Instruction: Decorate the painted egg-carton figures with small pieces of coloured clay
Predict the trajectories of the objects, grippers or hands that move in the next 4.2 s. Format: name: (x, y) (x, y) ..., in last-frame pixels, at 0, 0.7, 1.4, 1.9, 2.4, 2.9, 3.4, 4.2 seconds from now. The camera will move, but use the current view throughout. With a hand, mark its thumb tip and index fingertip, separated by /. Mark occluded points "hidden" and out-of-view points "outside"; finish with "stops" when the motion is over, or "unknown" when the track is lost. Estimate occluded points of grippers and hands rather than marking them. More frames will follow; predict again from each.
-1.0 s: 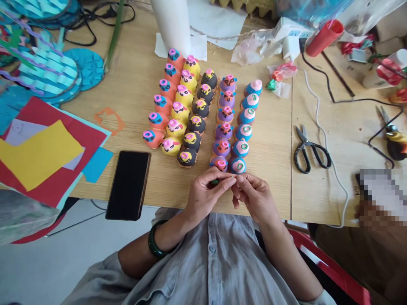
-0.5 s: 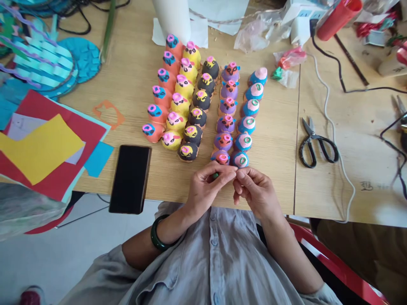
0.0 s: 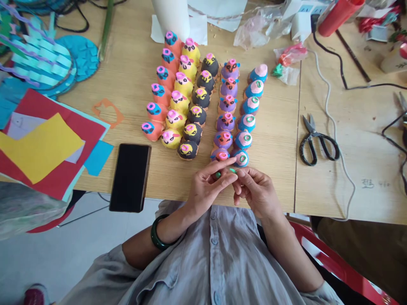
left hand: (237, 174)/(238, 163) (235, 173)/(238, 173) (232, 172)/(235, 165) (234, 174)/(236, 162) (238, 179)/(237, 164) (235, 176)/(235, 165) (233, 176)/(233, 163) (233, 178)/(239, 172)
right hand: (238, 171)/(236, 184) (237, 170)/(235, 185) (235, 172)/(234, 184) (236, 172)/(233, 180) (237, 172)/(235, 182) (236, 173)/(234, 179) stops

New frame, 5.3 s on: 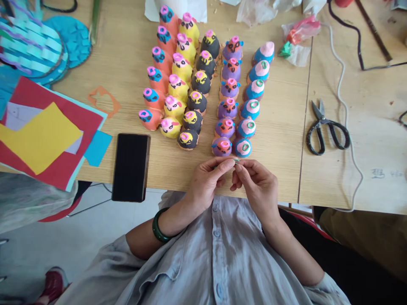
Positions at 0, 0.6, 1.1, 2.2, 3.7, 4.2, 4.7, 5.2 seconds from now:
left hand: (235, 159)/(235, 162) (237, 165)/(238, 164) (236, 163)/(238, 163) (237, 170)/(235, 170) (240, 168)/(237, 166) (241, 172)/(239, 165) (242, 171)/(235, 170) (239, 164)/(235, 169)
right hand: (236, 164)/(234, 168) (241, 162)/(236, 172) (241, 161)/(237, 170) (240, 164)/(240, 167) (242, 162)/(242, 166) stops

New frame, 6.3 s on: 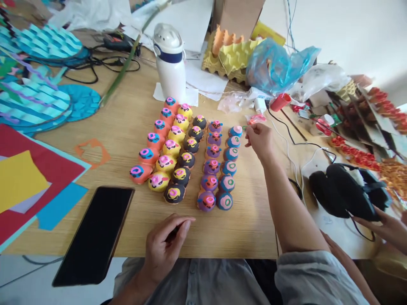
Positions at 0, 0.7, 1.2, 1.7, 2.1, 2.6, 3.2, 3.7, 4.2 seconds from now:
small rolled strip of green clay: hidden hidden (249, 126) (238, 144) (225, 165) (199, 207) (204, 205) (207, 204) (212, 208)
left hand: (188, 222)/(195, 222) (192, 221)/(198, 221) (193, 222)/(199, 221) (192, 224)/(199, 221) (179, 210)/(183, 197) (178, 212)/(185, 200) (203, 207)/(208, 202) (207, 201)/(207, 207) (210, 206)/(210, 211)
right hand: (247, 130)/(247, 132) (245, 126)/(244, 130) (249, 129)/(242, 121) (251, 138)/(244, 123) (198, 198)/(182, 193) (195, 213)/(190, 212) (207, 205)/(204, 207) (207, 207)/(202, 199) (211, 211)/(211, 209)

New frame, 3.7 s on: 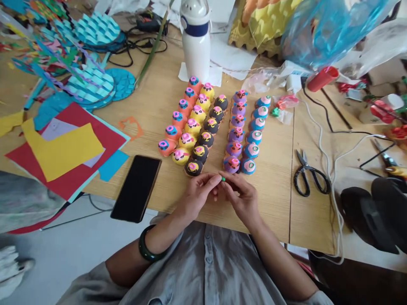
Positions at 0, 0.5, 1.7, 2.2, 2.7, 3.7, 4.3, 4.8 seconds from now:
small rolled strip of green clay: (223, 180) (228, 184) (224, 194) (226, 193) (229, 192) (227, 191) (223, 190) (223, 190)
left hand: (224, 176)/(223, 183) (226, 182)/(225, 187) (228, 189)/(223, 194) (230, 192)/(226, 191) (230, 190)/(226, 194) (228, 187)/(227, 188) (231, 193)/(229, 188) (228, 193)/(230, 190)
right hand: (223, 183)/(218, 175) (227, 186)/(227, 185) (226, 197)/(225, 194) (227, 196)/(226, 196) (227, 196)/(227, 193) (229, 194)/(231, 192) (230, 193)/(230, 192) (230, 190)/(229, 194)

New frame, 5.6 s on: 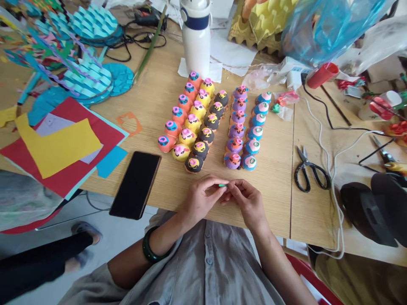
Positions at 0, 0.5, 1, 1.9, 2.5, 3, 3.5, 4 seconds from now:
small rolled strip of green clay: (222, 186) (227, 183) (223, 185) (223, 186) (223, 187) (238, 182) (241, 187) (244, 193)
left hand: (227, 187)/(230, 182) (229, 188)/(228, 181) (228, 188)/(230, 183) (227, 188)/(230, 186) (228, 188)/(231, 188) (222, 178)/(224, 173) (237, 188)/(231, 195) (234, 189)/(233, 192)
right hand: (230, 184)/(228, 188) (232, 183)/(231, 185) (229, 185)/(228, 188) (230, 184)/(227, 191) (231, 185)/(228, 193) (241, 180)/(234, 182) (235, 191)/(233, 190) (247, 188)/(244, 201)

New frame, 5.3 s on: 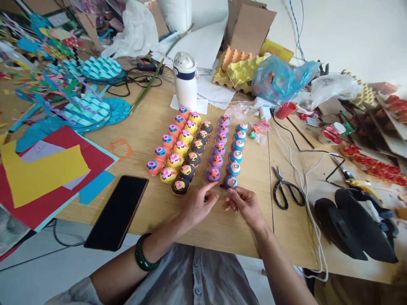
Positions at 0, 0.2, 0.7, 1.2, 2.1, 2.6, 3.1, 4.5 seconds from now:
small rolled strip of green clay: hidden hidden (246, 173) (236, 175) hidden hidden hidden hidden
left hand: (220, 195)/(221, 184) (218, 189)/(218, 178) (238, 174)/(240, 167) (238, 178)/(240, 169) (239, 175)/(240, 176) (238, 176)/(239, 175) (239, 176)/(239, 172) (238, 173)/(238, 169)
right hand: (228, 188)/(227, 201) (236, 177)/(235, 182) (248, 170)/(244, 176) (241, 175)/(238, 181) stops

